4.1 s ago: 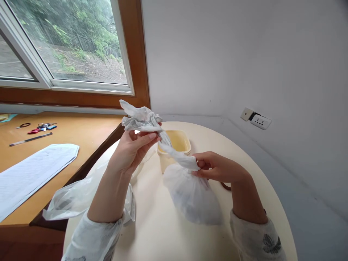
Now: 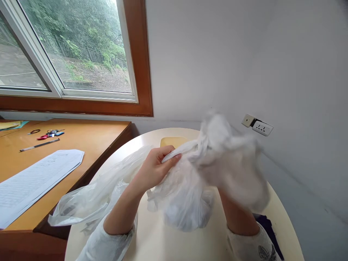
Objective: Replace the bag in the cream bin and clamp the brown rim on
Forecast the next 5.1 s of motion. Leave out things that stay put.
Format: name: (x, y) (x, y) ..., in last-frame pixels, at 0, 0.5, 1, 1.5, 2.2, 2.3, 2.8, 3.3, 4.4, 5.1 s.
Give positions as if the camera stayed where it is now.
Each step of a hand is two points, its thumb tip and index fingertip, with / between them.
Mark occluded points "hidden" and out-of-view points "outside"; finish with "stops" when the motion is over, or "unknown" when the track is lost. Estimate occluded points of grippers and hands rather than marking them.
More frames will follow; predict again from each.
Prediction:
white plastic bag with crumpled paper: (190, 178) (182, 180) (184, 187) (209, 147) (178, 102) (179, 104) (177, 133) (174, 144) (192, 156) (171, 174)
left hand: (180, 157)/(173, 166) (173, 148)/(174, 157) (190, 169)/(198, 156) (167, 153)/(168, 142) (170, 155)/(171, 153) (170, 153)/(170, 152) (169, 152)/(166, 145) (169, 150)/(169, 152) (146, 139)/(146, 140) (165, 217)/(163, 200)

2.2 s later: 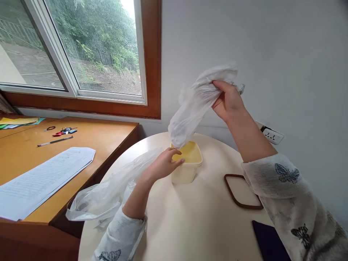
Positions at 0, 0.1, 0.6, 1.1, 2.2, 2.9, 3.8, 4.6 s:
white plastic bag with crumpled paper: (195, 107) (195, 110) (192, 137) (186, 147) (207, 161) (183, 177) (190, 198) (186, 182)
left hand: (185, 158)/(183, 156) (184, 157)/(183, 155) (183, 155)/(179, 148) (182, 153)/(182, 155) (161, 141)/(161, 142) (177, 220)/(174, 202) (160, 177)/(155, 173) (157, 157)/(159, 160)
right hand: (214, 78)/(206, 81) (216, 80)/(206, 86) (192, 121)/(190, 118) (180, 153)/(180, 153) (226, 187)/(222, 177) (196, 228)/(188, 205) (218, 172)/(213, 175) (226, 165)/(223, 168)

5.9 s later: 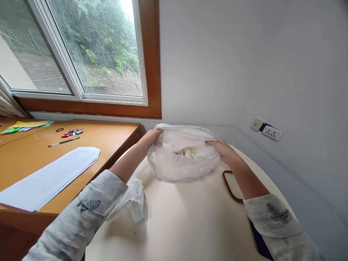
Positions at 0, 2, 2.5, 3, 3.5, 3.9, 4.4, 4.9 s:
white plastic bag with crumpled paper: (184, 154) (184, 170) (186, 172) (187, 172) (192, 172) (191, 174) (192, 173) (193, 173)
empty translucent plastic bag: (126, 196) (126, 196) (126, 196) (126, 196) (126, 196) (131, 196) (144, 181) (139, 177)
left hand: (165, 131)/(165, 134) (169, 155)/(168, 142) (179, 158)/(166, 142) (190, 172)/(174, 147) (193, 179)/(182, 152) (150, 177)/(150, 155) (160, 168)/(151, 155) (189, 164)/(174, 135)
right hand: (204, 142)/(203, 140) (200, 161)/(200, 154) (197, 162)/(201, 144) (187, 174)/(191, 154) (190, 178)/(198, 159) (190, 178)/(199, 160) (190, 178)/(199, 160) (203, 171)/(217, 151)

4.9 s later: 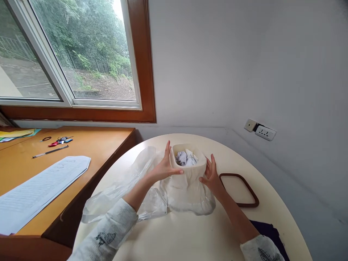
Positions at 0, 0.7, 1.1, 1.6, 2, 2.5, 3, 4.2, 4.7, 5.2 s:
white plastic bag with crumpled paper: (189, 180) (193, 184) (195, 193) stops
cream plastic bin: (188, 167) (193, 170) (194, 177) (194, 180) stops
brown square rim: (239, 190) (239, 190) (239, 190) (237, 188) (237, 175) (202, 156) (193, 164) (194, 167) stops
left hand: (184, 171)/(168, 141) (193, 184)/(180, 154) (196, 195)/(177, 160) (178, 167)/(177, 162) (173, 151)/(171, 151) (174, 151)/(173, 153) (178, 153)/(175, 156) (186, 165)/(185, 152) (187, 168)/(185, 149) (188, 169)/(184, 149)
right hand: (199, 177)/(212, 154) (193, 180)/(194, 162) (195, 196)/(195, 171) (241, 202)/(238, 197) (243, 183)/(241, 185) (209, 178)/(202, 174) (198, 184)/(193, 182) (206, 168)/(205, 152) (208, 169)/(207, 153) unknown

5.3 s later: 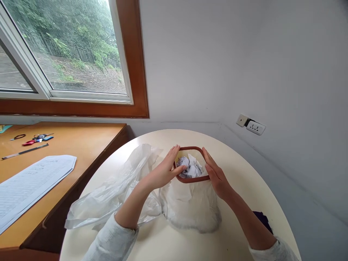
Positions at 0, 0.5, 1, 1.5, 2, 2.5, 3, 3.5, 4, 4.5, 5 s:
white plastic bag with crumpled paper: (191, 193) (191, 193) (191, 193) (187, 187) (181, 176) (175, 169) (169, 160) stops
cream plastic bin: (191, 177) (191, 177) (191, 177) (185, 171) (180, 162) (174, 156) (166, 149) stops
brown square rim: (192, 165) (191, 164) (191, 164) (187, 159) (182, 151) (176, 145) (166, 139) stops
left hand: (185, 166)/(180, 145) (184, 165)/(180, 145) (156, 172)/(158, 167) (152, 181)/(149, 171) (152, 183)/(147, 172) (151, 184)/(147, 172) (147, 180)/(142, 169) stops
right hand: (207, 165)/(205, 149) (207, 164)/(204, 149) (201, 186)/(194, 172) (195, 176)/(188, 168) (187, 166)/(182, 160) (180, 159)/(176, 153) (169, 151)/(165, 146) (168, 151)/(165, 146) (170, 154)/(168, 140) (183, 140)/(181, 134) (180, 141)/(176, 137)

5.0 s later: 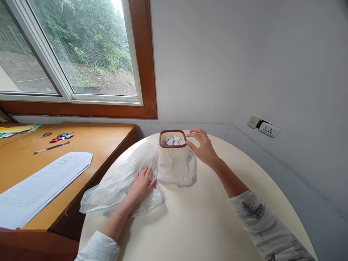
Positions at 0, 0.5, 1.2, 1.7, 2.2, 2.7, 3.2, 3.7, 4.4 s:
purple folded cloth: (273, 234) (273, 234) (274, 239) (201, 219) (168, 197) (165, 192) stops
left hand: (155, 178)/(152, 168) (156, 173)/(154, 164) (155, 171)/(153, 173) (153, 174)/(156, 173) (155, 175)/(159, 175) (155, 175)/(159, 175) (172, 234)/(180, 205) unknown
right hand: (189, 141)/(185, 137) (213, 152)/(209, 146) (262, 243)/(259, 217) (195, 232)/(191, 205) (159, 209)/(162, 189) (156, 199)/(159, 182) (205, 220)/(201, 223) outside/(194, 220) (203, 260)/(195, 219)

